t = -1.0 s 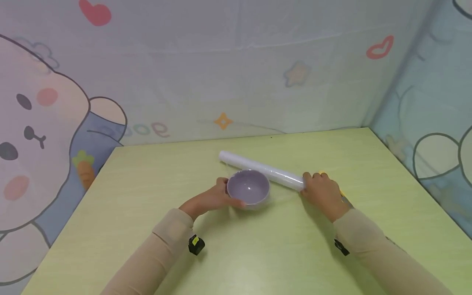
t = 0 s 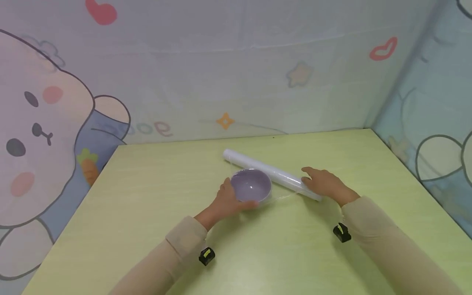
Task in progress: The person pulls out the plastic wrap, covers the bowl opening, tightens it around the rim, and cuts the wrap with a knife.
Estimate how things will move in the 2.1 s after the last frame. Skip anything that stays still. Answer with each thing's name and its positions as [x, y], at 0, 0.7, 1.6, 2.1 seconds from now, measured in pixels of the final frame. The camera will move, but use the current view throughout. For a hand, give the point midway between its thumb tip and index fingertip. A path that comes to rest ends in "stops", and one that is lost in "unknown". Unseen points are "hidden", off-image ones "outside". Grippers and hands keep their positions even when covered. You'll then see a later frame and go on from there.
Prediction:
white roll of plastic wrap: [271, 174] [271, 175] [280, 177] [285, 180]
right hand: [296, 173] [287, 180] [293, 187] [293, 195]

